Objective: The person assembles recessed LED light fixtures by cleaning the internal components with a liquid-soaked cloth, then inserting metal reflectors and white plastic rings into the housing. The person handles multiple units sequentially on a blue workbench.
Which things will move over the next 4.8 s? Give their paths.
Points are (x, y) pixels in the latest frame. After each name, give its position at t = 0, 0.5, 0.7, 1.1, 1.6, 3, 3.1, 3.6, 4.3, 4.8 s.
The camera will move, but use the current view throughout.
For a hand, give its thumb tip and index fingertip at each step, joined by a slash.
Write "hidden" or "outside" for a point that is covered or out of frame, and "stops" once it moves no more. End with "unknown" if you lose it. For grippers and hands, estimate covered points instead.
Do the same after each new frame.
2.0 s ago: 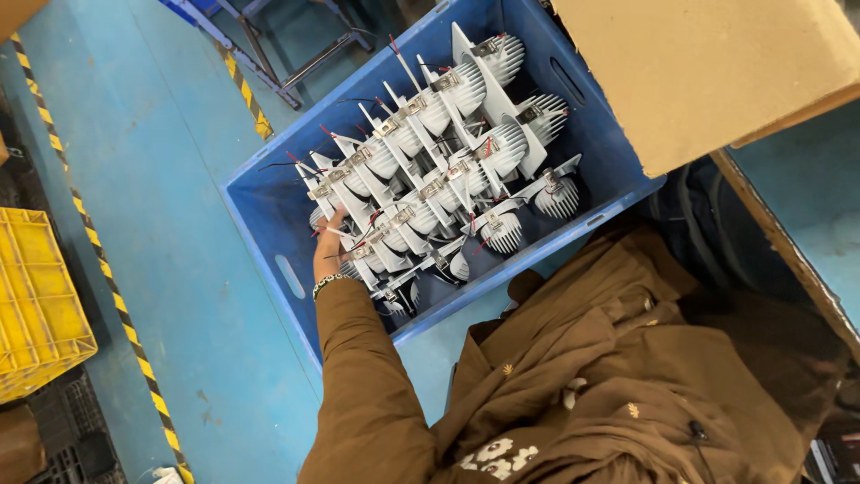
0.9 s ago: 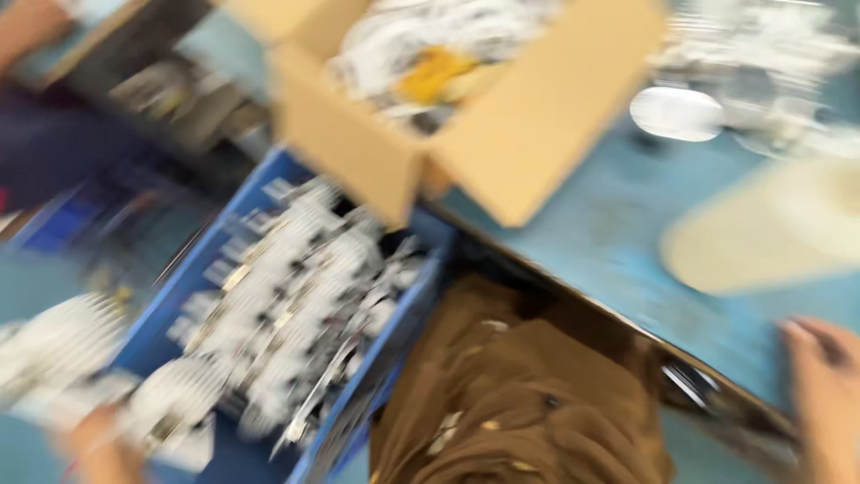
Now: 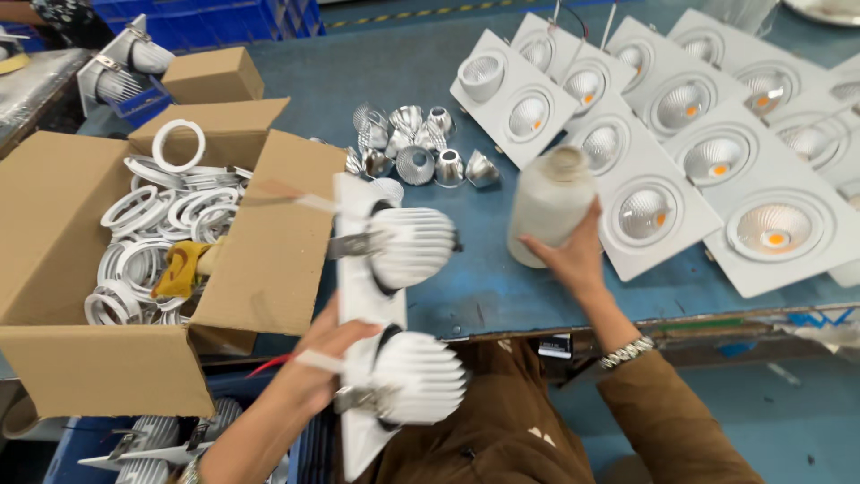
white twin LED fixture housing: (383, 320) (470, 251) (461, 244) (467, 228) (465, 256) (461, 243) stops
translucent plastic bottle: (551, 208) (575, 214) stops
yellow cleaning cloth: (185, 269) (185, 269) (185, 269) (185, 269) (185, 269) (474, 293) (464, 295) (456, 304) (444, 311) (452, 310)
left hand: (374, 329)/(376, 293) (487, 239)/(460, 219) (459, 246)/(452, 227) (386, 270)/(389, 262) (217, 225)/(206, 203) (480, 313)/(490, 292) (484, 321)/(490, 298) (488, 327)/(495, 308) (479, 310)/(487, 296) (494, 315)/(507, 306)
right hand: (522, 238)/(591, 186) (514, 301)/(519, 249) (489, 279)/(500, 235) (502, 282)/(522, 241) (498, 303)/(518, 256) (496, 309)/(515, 262) (497, 311)/(517, 264) (507, 309)/(524, 270) stops

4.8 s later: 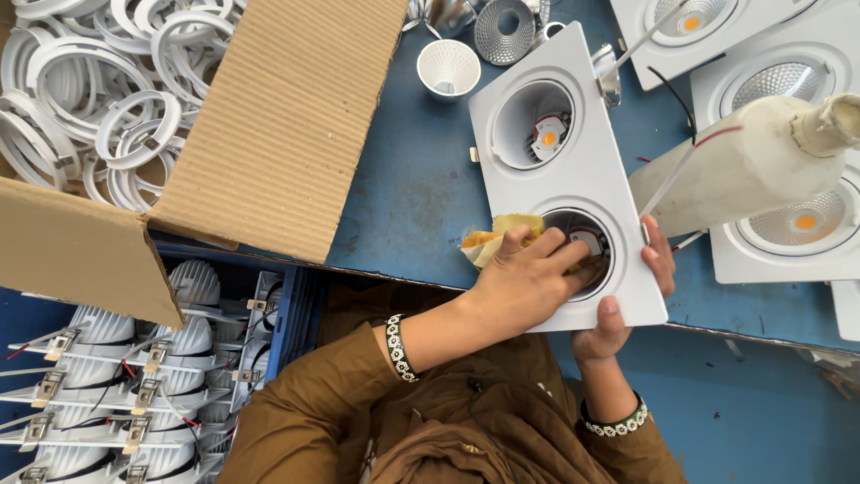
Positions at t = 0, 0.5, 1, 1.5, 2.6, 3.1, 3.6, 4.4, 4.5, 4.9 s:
yellow cleaning cloth: (501, 238) (509, 222) (503, 226) (494, 236) (506, 230) (514, 223) (494, 247) (477, 220) (473, 203) (500, 232)
left hand: (570, 278)/(589, 270) (554, 260)/(584, 248) (544, 278)/(550, 273) (551, 266)/(558, 254) (562, 268)/(573, 257) (562, 263)/(579, 253) (531, 252)/(542, 246) (544, 260)/(554, 261) (518, 247)/(533, 249) (512, 240)/(538, 233)

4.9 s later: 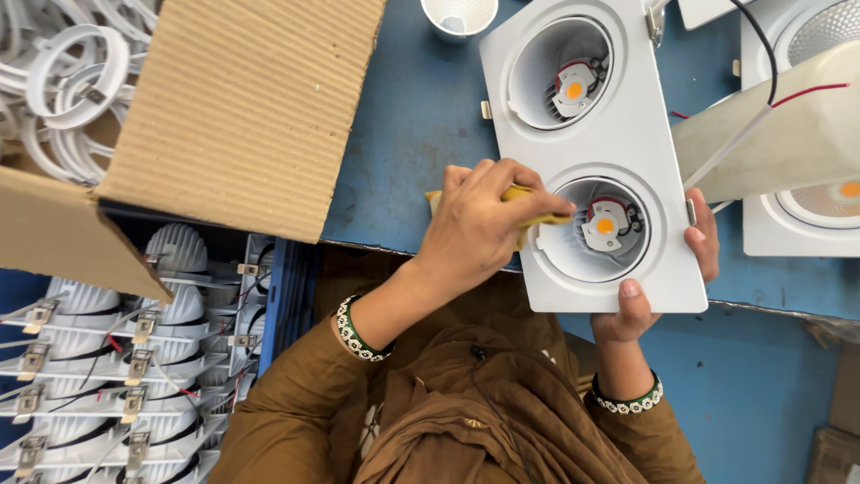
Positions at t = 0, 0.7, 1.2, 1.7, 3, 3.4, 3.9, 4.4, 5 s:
white twin LED fixture housing: (591, 151) (587, 146) (588, 149) (590, 148) (590, 145) (587, 139) (575, 146) stops
yellow cleaning cloth: (521, 210) (483, 212) (482, 195) (486, 209) (472, 81) (463, 86) (455, 73) (457, 103) (457, 109)
left hand: (532, 216)/(565, 210) (583, 238)/(594, 228) (580, 228)/(595, 210) (581, 243)/(602, 232) (542, 106)/(571, 99) (545, 105)/(560, 109) (559, 82)/(559, 80) (547, 69)/(550, 67) (548, 79)/(551, 74)
right hand: (632, 282)/(687, 233) (631, 275)/(695, 231) (630, 277)/(693, 229) (630, 278)/(690, 230) (629, 267)/(683, 221) (624, 256)/(671, 213) (613, 255)/(682, 225) (616, 257)/(682, 219) (618, 254)/(683, 209)

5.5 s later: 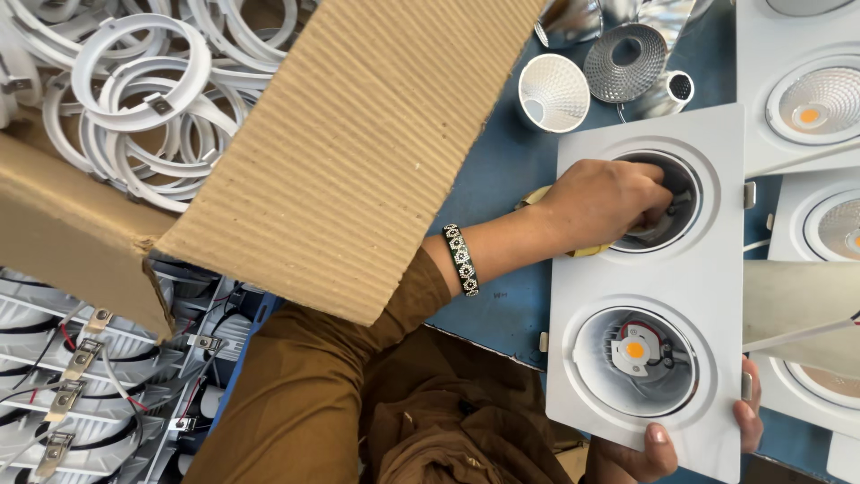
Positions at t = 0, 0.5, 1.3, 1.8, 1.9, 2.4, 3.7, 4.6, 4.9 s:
white twin LED fixture housing: (645, 282) (639, 274) (643, 276) (650, 282) (655, 278) (653, 273) (655, 268) (703, 325) (716, 350)
yellow cleaning cloth: (544, 202) (553, 175) (536, 179) (546, 166) (547, 162) (547, 166) (586, 207) (523, 338) outside
left hand: (643, 212)/(644, 218) (636, 196)/(632, 199) (634, 204)/(629, 207) (635, 199)/(630, 202) (632, 199)/(627, 200) (640, 198)/(642, 200) (657, 162)/(665, 163) (537, 416)/(538, 415) unknown
right hand: (643, 393)/(723, 406) (648, 392)/(693, 387) (603, 383)/(663, 395) (649, 408)/(711, 387) (658, 408)/(727, 380) (670, 408)/(733, 367) (676, 401)/(749, 374) (690, 442)/(776, 423) (686, 459)/(777, 440)

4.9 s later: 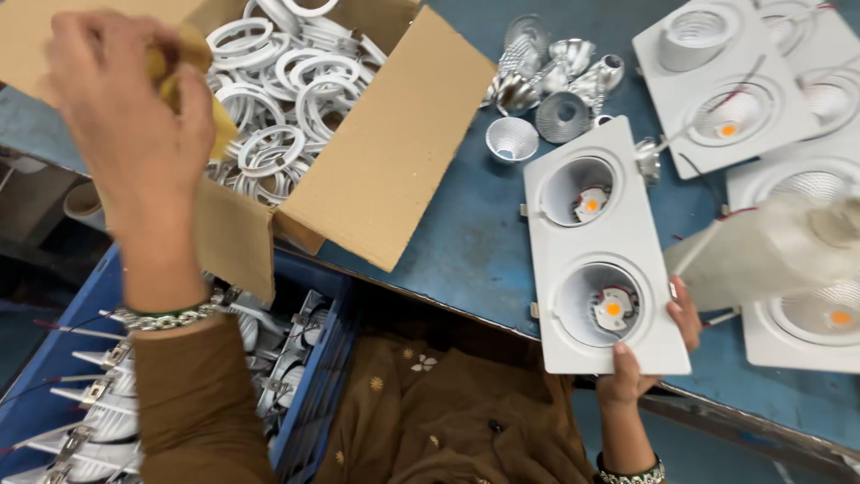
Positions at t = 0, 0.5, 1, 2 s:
white twin LED fixture housing: (601, 249) (616, 251) (612, 241) (584, 219)
yellow cleaning cloth: (192, 87) (215, 92) stops
silver reflector cup: (511, 140) (520, 133) (529, 125) (439, 305)
left hand: (186, 88)/(162, 61) (552, 141)/(542, 89) (535, 142)/(525, 99) (407, 327)/(418, 275)
right hand: (621, 342)/(673, 307) (616, 337)/(683, 292) (673, 299)/(691, 248) (637, 216)/(633, 209)

